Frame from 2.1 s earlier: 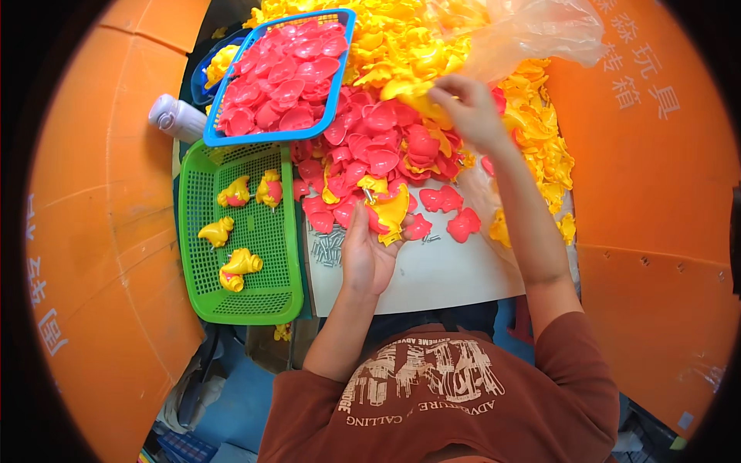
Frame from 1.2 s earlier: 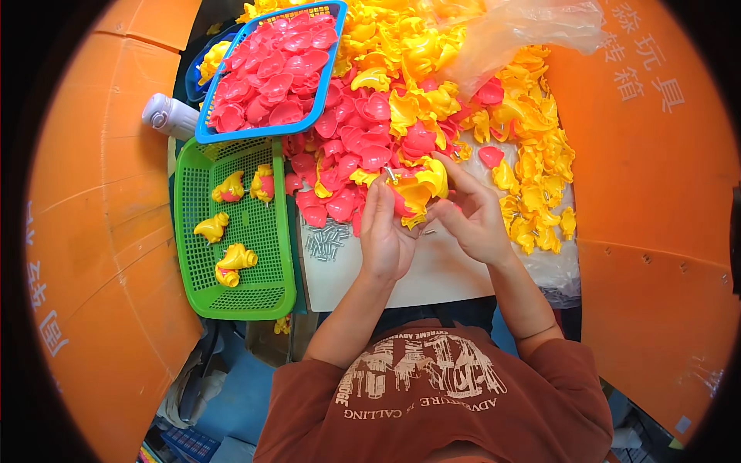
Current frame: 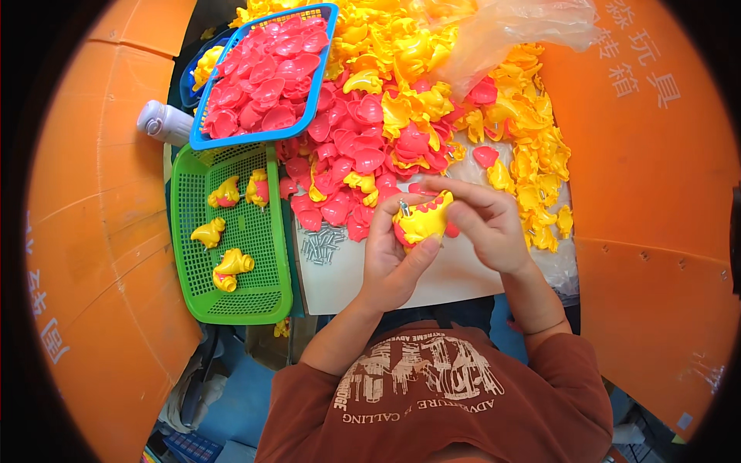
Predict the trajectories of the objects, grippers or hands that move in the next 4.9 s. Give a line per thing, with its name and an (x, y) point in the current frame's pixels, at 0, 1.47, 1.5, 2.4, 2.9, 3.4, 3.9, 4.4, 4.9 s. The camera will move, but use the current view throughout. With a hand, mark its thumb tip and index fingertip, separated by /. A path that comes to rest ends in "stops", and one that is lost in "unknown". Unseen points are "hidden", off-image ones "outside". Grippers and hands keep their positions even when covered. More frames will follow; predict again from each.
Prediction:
yellow toy half with red belly and metal pin: (417, 227) (420, 227) (420, 225) (409, 208) (299, 238) (252, 252) stops
yellow toy shell half: (425, 220) (427, 222) (427, 221) (414, 201) (305, 233) (253, 249) stops
yellow toy shell half: (499, 176) (499, 176) (499, 176) (499, 176) (499, 176) (495, 175) (388, 197) (406, 217) (415, 231)
small metal pin: hidden hidden hidden hidden hidden hidden hidden (440, 206) (415, 211)
left hand: (432, 239)/(416, 197) (427, 233)/(419, 192) (428, 233)/(421, 192) (413, 214)/(399, 192) (312, 245)/(282, 223) (297, 232)/(274, 206) (405, 214)/(379, 173) (404, 221)/(401, 192) (404, 222)/(409, 201)
right hand: (449, 209)/(433, 175) (448, 201)/(431, 193) (449, 199)/(431, 192) (438, 184)/(413, 183) (443, 189)/(444, 173) (491, 178)/(499, 155) (433, 228)/(430, 214) (441, 218)/(433, 201) (415, 221)/(415, 210)

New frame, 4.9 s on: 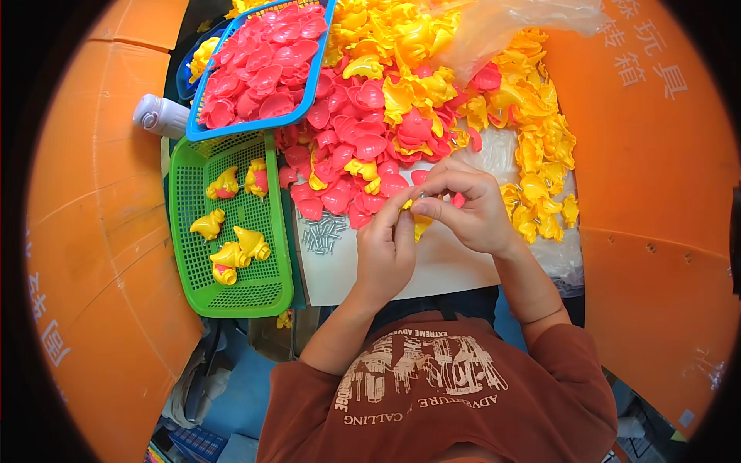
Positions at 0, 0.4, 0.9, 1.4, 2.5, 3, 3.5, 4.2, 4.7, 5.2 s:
yellow toy shell half: (418, 219) (420, 231) (399, 215) (407, 200) (417, 188) (418, 191) (426, 194) (386, 201) (364, 190) (404, 212)
small metal pin: (418, 198) (409, 204) (376, 199) (382, 187) (396, 183) (395, 186) (406, 190) (364, 194) (338, 181) (386, 187)
red plastic belly piece: (457, 211) (455, 213) (451, 217) (425, 195) (408, 205) (408, 212) (415, 215) (368, 210) (358, 210) (380, 218)
yellow toy shell half: hidden hidden hidden hidden hidden hidden hidden hidden (408, 165) (419, 207)
left hand: (407, 209)/(412, 189) (403, 217)/(410, 199) (399, 212)/(391, 197) (394, 197)/(399, 175) (348, 196)/(412, 167) (355, 196)/(414, 169) (386, 189)/(421, 168) (369, 203)/(380, 178) (346, 194)/(358, 164) (382, 200)/(407, 176)
right hand: (418, 208)/(419, 197) (420, 193)/(421, 180) (451, 224)/(456, 209) (430, 218)/(428, 208) (423, 223)/(423, 215) (423, 228)/(427, 217) (426, 232)/(428, 219) (410, 165)/(405, 142) (446, 154)/(437, 146) (415, 229)/(412, 175)

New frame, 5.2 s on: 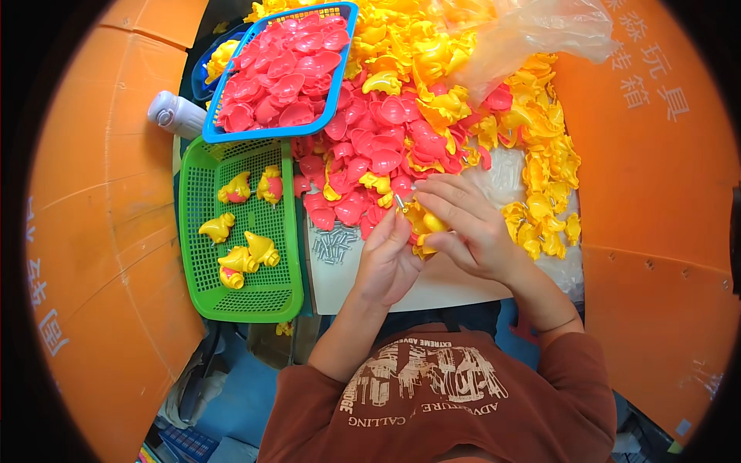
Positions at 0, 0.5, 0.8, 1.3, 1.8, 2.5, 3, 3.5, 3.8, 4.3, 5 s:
yellow toy shell half: (416, 226) (423, 243) (426, 244) (430, 232) (432, 236) (409, 229) (410, 238) (437, 248) (425, 242) stops
small metal pin: (399, 201) (410, 209) (412, 211) (415, 213) (418, 229) (392, 218) (400, 223) (410, 228) (399, 221) (409, 219) (416, 226)
red plastic belly piece: (393, 230) (414, 238) (415, 240) (415, 240) (407, 240) (397, 239) (395, 246) (417, 250) (406, 245) (416, 245) (422, 250)
yellow toy shell half: (432, 222) (445, 244) (447, 245) (442, 223) (444, 228) (450, 229) (449, 252) stops
small red toy spine strip: hidden hidden hidden hidden hidden hidden hidden hidden hidden (455, 217) (440, 220)
left hand: (395, 214)/(419, 192) (398, 217)/(429, 198) (389, 215)/(430, 197) (444, 245)/(432, 202) (446, 254)/(426, 203) (384, 226)/(404, 211) (379, 227)/(410, 216) (398, 231)/(433, 220) (389, 225)/(423, 216) (395, 222)/(426, 210) (406, 233)/(427, 214)
right hand: (427, 243)/(426, 191) (442, 276)/(435, 214) (443, 279)/(433, 223) (450, 247)/(452, 183) (459, 224)/(443, 206) (437, 261)/(454, 213) (465, 210)/(470, 201) (468, 204)/(470, 200) (474, 204)/(473, 195) (457, 228)/(461, 219) (438, 235)/(438, 221)

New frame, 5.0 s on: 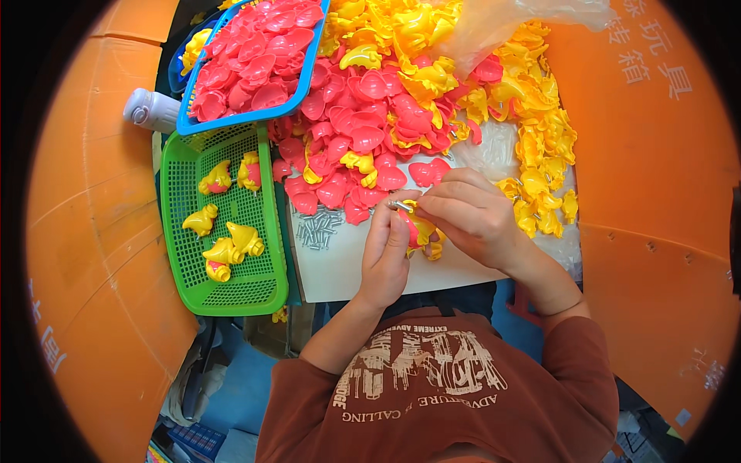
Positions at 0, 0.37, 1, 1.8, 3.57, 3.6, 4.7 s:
yellow toy shell half: (419, 225) (424, 223) (415, 207) (442, 244) (412, 225) stops
small metal pin: (403, 206) (399, 200) (405, 182) hidden (401, 194) (400, 194) (402, 207)
red plastic belly piece: (410, 233) (406, 227) (396, 208) (422, 245) (412, 233) (412, 234) hidden
yellow toy shell half: (435, 243) (435, 243) (439, 236) (456, 194) (415, 216) (414, 217) (429, 217)
small red toy spine strip: (429, 200) (421, 201) (432, 214) (446, 231) hidden hidden (419, 204)
left hand: (392, 214)/(415, 194) (382, 208)/(412, 191) (383, 186)/(413, 187) (410, 219)/(436, 216) (391, 214)/(404, 184) (391, 214)/(403, 184) (426, 244)/(411, 191)
right hand: (427, 215)/(426, 201) (429, 211)/(422, 188) (443, 261)/(437, 210) (439, 220)/(443, 210) (422, 262)/(420, 187) (425, 261)/(419, 190) (441, 202)/(426, 183)

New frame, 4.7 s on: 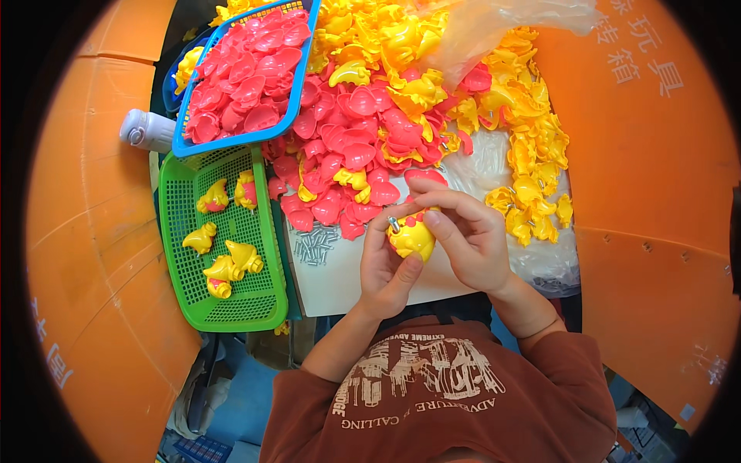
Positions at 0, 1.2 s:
small metal pin: (394, 223) (401, 242)
left hand: (419, 259)/(403, 207) (437, 266)/(404, 220)
right hand: (432, 217)/(416, 199) (438, 219)/(432, 195)

